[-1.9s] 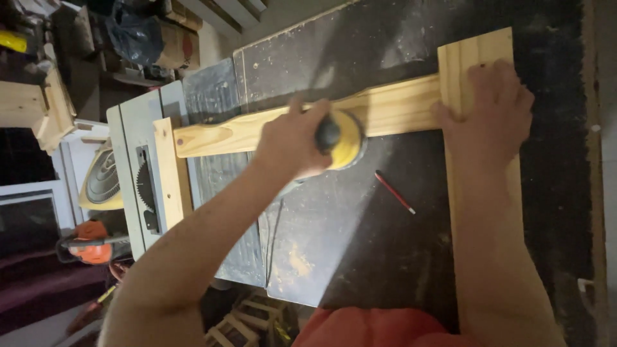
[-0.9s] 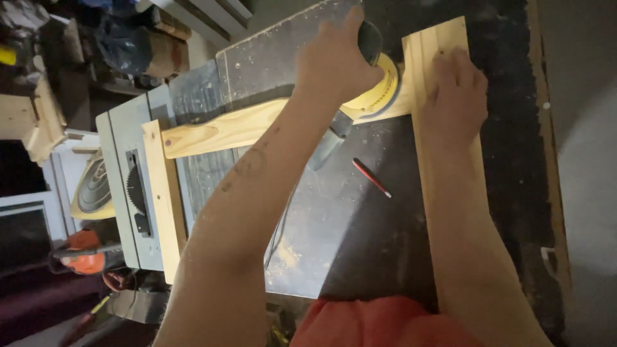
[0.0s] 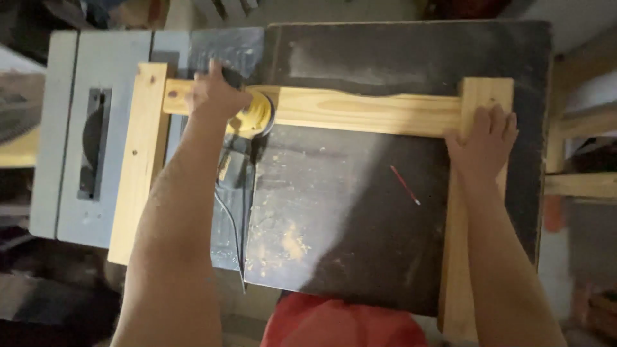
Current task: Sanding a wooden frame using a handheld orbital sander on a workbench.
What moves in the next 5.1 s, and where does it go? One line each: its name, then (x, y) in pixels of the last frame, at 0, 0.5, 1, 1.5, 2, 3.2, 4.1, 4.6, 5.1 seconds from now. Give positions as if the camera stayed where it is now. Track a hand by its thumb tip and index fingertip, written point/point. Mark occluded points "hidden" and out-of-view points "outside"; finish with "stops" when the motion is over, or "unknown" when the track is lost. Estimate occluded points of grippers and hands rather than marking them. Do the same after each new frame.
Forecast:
yellow and black orbital sander: (245, 112) (217, 116) (243, 132) (227, 133) (212, 104) (208, 119) (236, 121) (267, 113) (273, 118)
U-shaped pine wood frame: (310, 108) (304, 108) (326, 128) (332, 134) (322, 130) (325, 130) (327, 128) stops
left hand: (243, 100)/(221, 67) (223, 93)/(195, 77) (246, 122)/(217, 97) (229, 125)/(207, 97) (206, 87)/(194, 56) (197, 119)/(211, 74) (257, 122)/(235, 78) (264, 104)/(269, 60) (283, 110)/(274, 74)
right hand: (454, 131)/(480, 112) (297, 130)/(305, 91) (321, 151)/(327, 115) (322, 150)/(335, 115) (304, 151)/(320, 110) (308, 148)/(327, 108) (310, 150)/(331, 107) (308, 150)/(324, 109) (308, 155)/(322, 108)

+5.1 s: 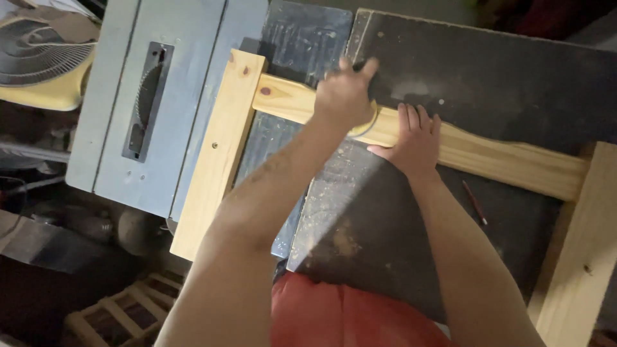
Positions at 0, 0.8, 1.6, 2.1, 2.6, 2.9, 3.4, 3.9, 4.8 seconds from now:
yellow and black orbital sander: (359, 110) (342, 108) (294, 102) (285, 78) (304, 107) (356, 114) (289, 105) (310, 82) (315, 88)
left hand: (372, 103)/(372, 63) (343, 101)/(345, 62) (292, 95)/(293, 60) (287, 62)/(280, 19) (315, 105)/(315, 60) (374, 112)/(387, 73) (304, 97)/(293, 64) (317, 62)/(309, 20) (321, 68)/(331, 30)
right hand: (371, 152)/(402, 106) (391, 156)/(423, 109) (394, 152)/(426, 112) (397, 152)/(429, 111) (393, 150)/(426, 110) (394, 148)/(429, 109) (396, 152)/(427, 113) stops

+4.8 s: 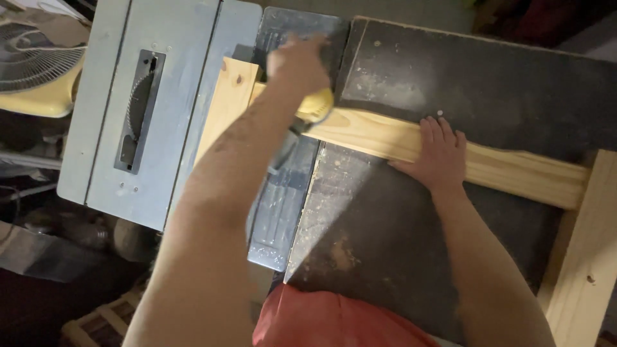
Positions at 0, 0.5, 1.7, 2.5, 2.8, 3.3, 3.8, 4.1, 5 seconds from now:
yellow and black orbital sander: (310, 100) (351, 127) (191, 211) (267, 290) (235, 319) (184, 312) (191, 322) (197, 342) (269, 325)
U-shaped pine wood frame: (411, 141) (407, 141) (379, 118) (393, 132) (375, 121) (376, 100) (383, 102) (401, 117) (340, 169)
left hand: (316, 81)/(327, 41) (362, 125)/(369, 84) (238, 202)/(231, 162) (263, 305)/(234, 265) (229, 330)/(199, 295) (185, 324)/(150, 291) (194, 332)/(146, 304) outside/(149, 332) (264, 346)/(228, 305)
right hand: (392, 164)/(424, 121) (391, 161)/(425, 118) (353, 173)/(377, 143) outside outside outside outside outside outside

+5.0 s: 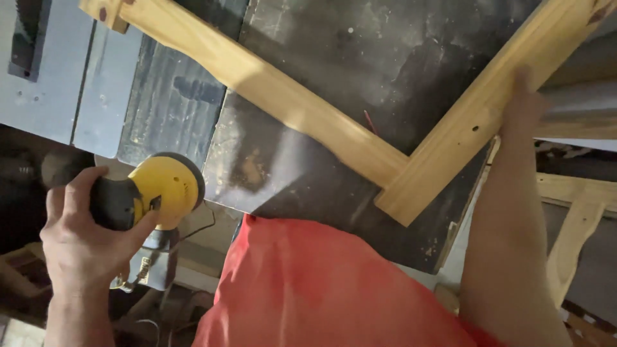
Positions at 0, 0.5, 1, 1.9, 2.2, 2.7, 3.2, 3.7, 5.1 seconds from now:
yellow and black orbital sander: (152, 198) (132, 198) (84, 171) (65, 142) (96, 125) (113, 78) (130, 33) (85, 142) (123, 11)
U-shaped pine wood frame: (268, 91) (280, 101) (270, 91) (277, 172) (268, 177) (257, 174) (254, 170) (270, 179) (255, 172)
left hand: (147, 216)/(102, 169) (137, 218)/(83, 175) (94, 190)/(56, 144) (72, 149)/(41, 106) (99, 133)/(78, 87) unknown
right hand: (525, 62)/(518, 87) (464, 91)/(503, 101) (234, 97)/(247, 52) (243, 183)/(253, 144) (218, 179)/(224, 134) (222, 179)/(223, 138) (214, 171)/(217, 132) stops

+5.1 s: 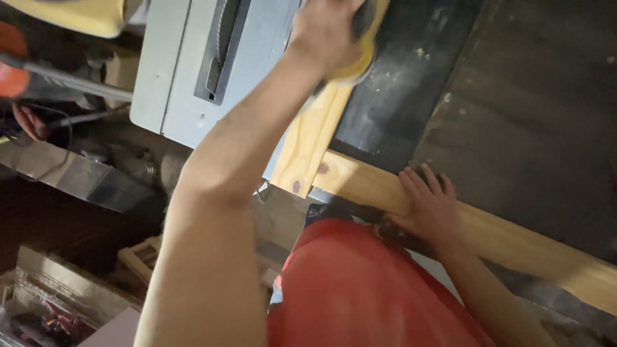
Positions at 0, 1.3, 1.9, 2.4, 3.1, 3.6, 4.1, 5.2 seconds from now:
yellow and black orbital sander: (353, 46) outside (361, 24) (299, 131) outside hidden hidden (331, 7)
left hand: (353, 44)/(362, 3) outside (373, 18)/outside (303, 145)/(290, 92) outside unknown

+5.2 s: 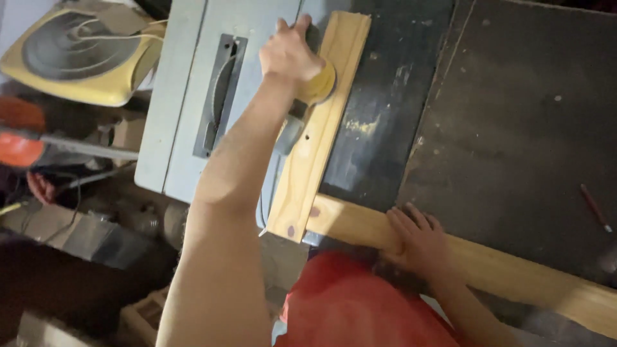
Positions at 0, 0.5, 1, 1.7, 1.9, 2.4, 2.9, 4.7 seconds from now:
yellow and black orbital sander: (312, 77) (349, 16) (353, 19) (342, 13) (338, 29) (327, 34) (325, 51) hidden
U-shaped pine wood frame: (463, 260) (464, 265) (459, 263) (456, 263) (457, 262) (455, 264) (453, 261) (450, 252)
left hand: (313, 59)/(307, 25) outside outside outside (354, 7)/outside (336, 23)/outside (332, 45)/outside unknown

